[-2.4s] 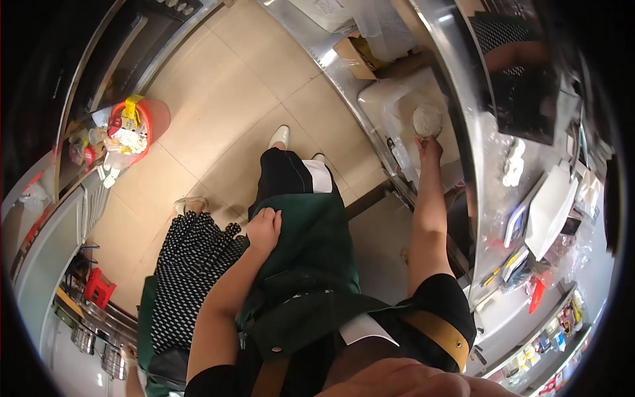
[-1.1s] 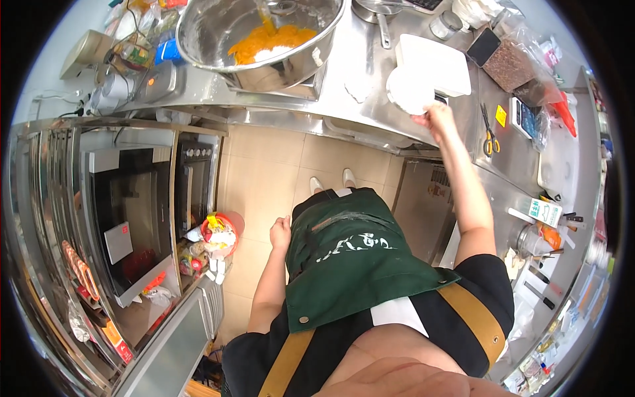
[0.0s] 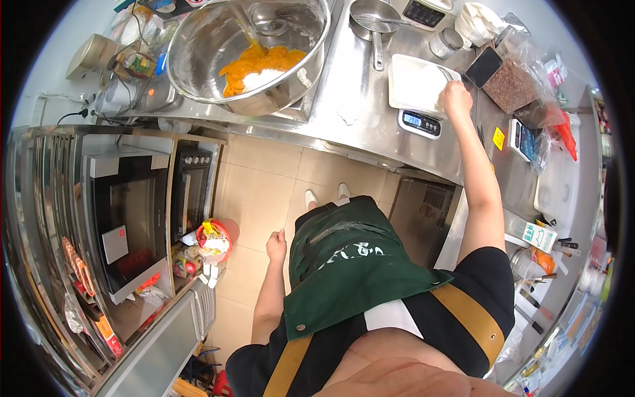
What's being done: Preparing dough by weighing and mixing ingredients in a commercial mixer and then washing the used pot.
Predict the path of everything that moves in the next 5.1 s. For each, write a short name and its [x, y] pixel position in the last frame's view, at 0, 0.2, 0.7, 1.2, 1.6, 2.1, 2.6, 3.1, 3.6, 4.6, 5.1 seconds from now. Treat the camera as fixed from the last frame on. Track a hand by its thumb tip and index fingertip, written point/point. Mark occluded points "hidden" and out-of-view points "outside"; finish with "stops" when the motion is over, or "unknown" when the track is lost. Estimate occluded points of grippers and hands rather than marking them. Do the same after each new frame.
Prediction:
small steel scoop bowl: [444, 83] [444, 82] [450, 81] [445, 76] [463, 83] [472, 100] [379, 161] [367, 130] [357, 135] [361, 158] [358, 157]
left hand: [281, 230]/[281, 236] [316, 179]/[314, 177] [401, 98]/[393, 87] [394, 110]/[385, 95] [338, 197]/[335, 189] [310, 226]/[308, 225] [312, 230]/[310, 235] [317, 235]/[314, 237] [317, 236]/[314, 239] [299, 237]/[297, 239] [282, 232]/[280, 236]
right hand: [448, 87]/[451, 90] [449, 89]/[452, 89] [459, 95]/[461, 96] [455, 87]/[457, 89] [470, 94]/[473, 96] [480, 118]/[475, 116] [387, 168]/[382, 169] [368, 128]/[373, 128] [360, 136]/[361, 138] [371, 165]/[367, 167] [372, 166]/[367, 169]

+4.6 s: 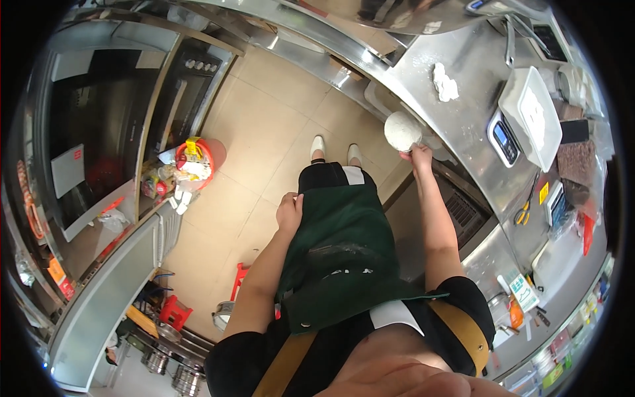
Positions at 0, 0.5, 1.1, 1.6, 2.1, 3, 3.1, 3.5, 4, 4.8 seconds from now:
small steel scoop bowl: [403, 131] [418, 137] [546, 131] [538, 114] [547, 125] [558, 131] [561, 138] [563, 148] [449, 170] [411, 88]
left hand: [301, 196]/[296, 196] [283, 186]/[277, 188] [285, 170]/[281, 175] [282, 176]/[278, 181] [281, 179]/[278, 186] [279, 183]/[276, 189] [280, 182]/[277, 188] [279, 183]/[278, 190] [292, 192]/[290, 199] [321, 197]/[318, 202]
right hand: [411, 143]/[406, 143] [429, 155]/[421, 155] [551, 152]/[546, 149] [546, 129]/[545, 131] [551, 139]/[551, 140] [562, 148]/[562, 150] [564, 152]/[564, 154] [567, 165]/[566, 167] [458, 187]/[451, 187] [415, 86]/[418, 87]

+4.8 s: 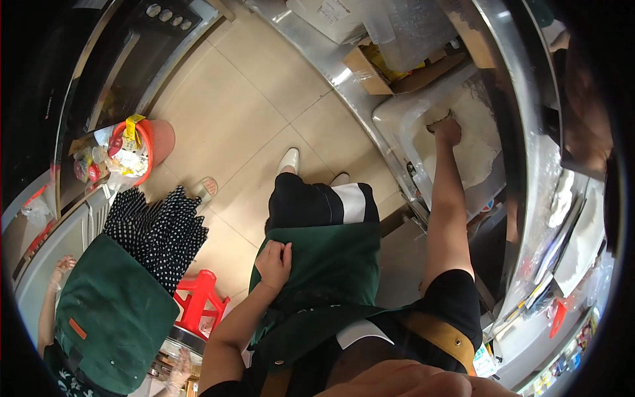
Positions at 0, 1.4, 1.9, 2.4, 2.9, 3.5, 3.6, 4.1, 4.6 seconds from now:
small steel scoop bowl: [439, 122] [429, 204] [523, 289] [579, 257] [583, 258] [583, 262] [582, 261] [588, 266] [582, 276]
left hand: [288, 245]/[283, 251] [277, 250]/[269, 247] [275, 260]/[262, 252] [256, 255]/[247, 247] [247, 248]/[239, 244] [244, 245]/[237, 241] [245, 245]/[238, 241] [249, 240]/[242, 236] unknown
right hand: [445, 121]/[446, 124] [434, 223]/[428, 217] [521, 305]/[514, 299] [573, 275]/[568, 270] [582, 269]/[578, 266] [577, 273]/[576, 272] [577, 273]/[575, 273] [584, 278]/[580, 278] [578, 291]/[575, 289]

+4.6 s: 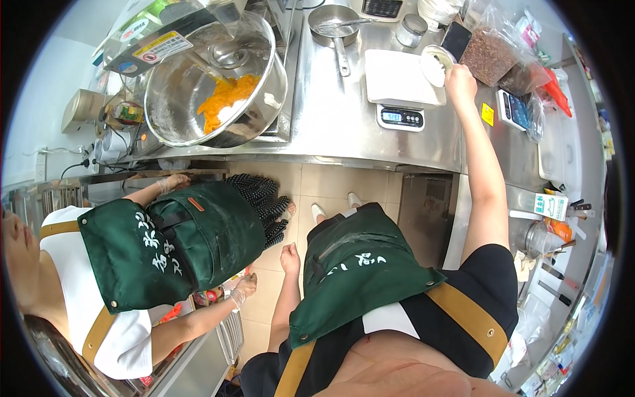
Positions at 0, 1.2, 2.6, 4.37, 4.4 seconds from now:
small steel scoop bowl: [438, 66] [458, 74] [330, 153] [425, 64] [426, 64]
right hand: [451, 70]/[454, 73] [471, 87]/[466, 89] [344, 141]/[344, 143] [439, 64]/[442, 67] [440, 65]/[443, 67]

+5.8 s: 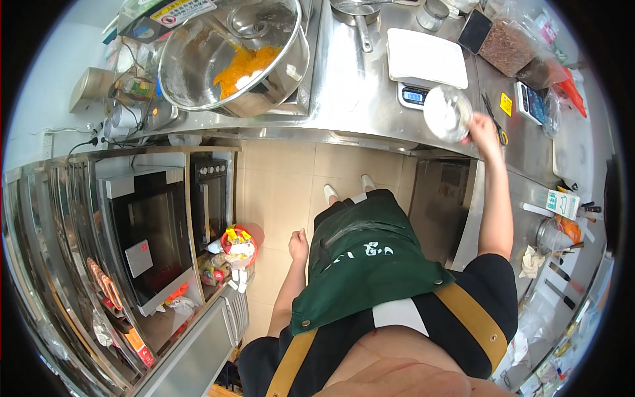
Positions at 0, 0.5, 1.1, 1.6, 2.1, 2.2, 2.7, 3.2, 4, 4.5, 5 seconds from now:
small steel scoop bowl: [447, 113] [376, 147] hidden hidden hidden hidden hidden hidden hidden hidden hidden
white rectangular plastic tub: [427, 59] [427, 59] [427, 59] [426, 63] [426, 66] [427, 71] [334, 93] [205, 82] [186, 49] [194, 39] [175, 30]
left hand: [302, 229]/[301, 234] [302, 242]/[301, 247] [319, 211]/[317, 210] [376, 66]/[377, 72] [377, 64]/[383, 73] [373, 73]/[381, 79] [248, 92]/[291, 90] [171, 70]/[202, 74] [178, 77]/[197, 44] [180, 76]/[188, 40] [194, 74]/[199, 47]
right hand: [464, 121]/[461, 125] [394, 147]/[393, 149] [384, 151]/[388, 146] [467, 83]/[463, 80] [470, 78]/[455, 75] [477, 84]/[461, 78] [429, 179]/[436, 68] [286, 114]/[287, 25] [207, 31]/outside outside [207, 16]/outside

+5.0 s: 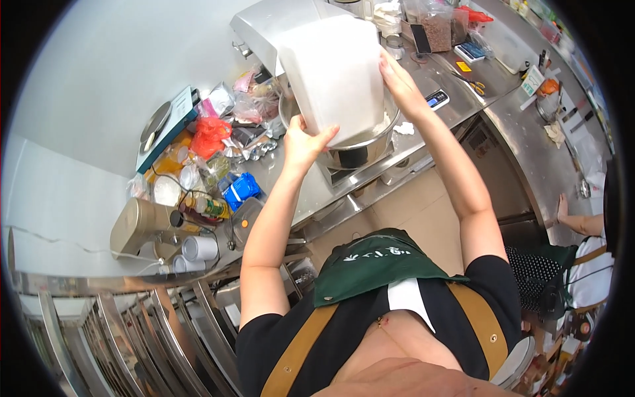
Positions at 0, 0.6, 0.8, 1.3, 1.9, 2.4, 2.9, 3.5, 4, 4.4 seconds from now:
white rectangular plastic tub: [332, 81] [322, 66] [323, 66] [314, 55] [314, 46] [338, 50] [469, 114] [462, 104] [443, 80] [449, 58]
left hand: [335, 129]/[312, 117] [344, 113]/[329, 115] [343, 112]/[329, 114] [336, 91]/[331, 107] [323, 74]/[325, 94] [333, 88]/[331, 108] [436, 133]/[440, 101] [442, 116]/[450, 98] [422, 143]/[417, 136] [409, 195]/[401, 194]
right hand: [383, 60]/[373, 44] [382, 56]/[379, 42] [410, 40]/[402, 26] [399, 28]/[393, 4] [364, 63]/[339, 50] [377, 64]/[363, 43] [512, 129]/[489, 121] [487, 109]/[477, 117] [459, 87]/[461, 88] [321, 18]/[317, 24]

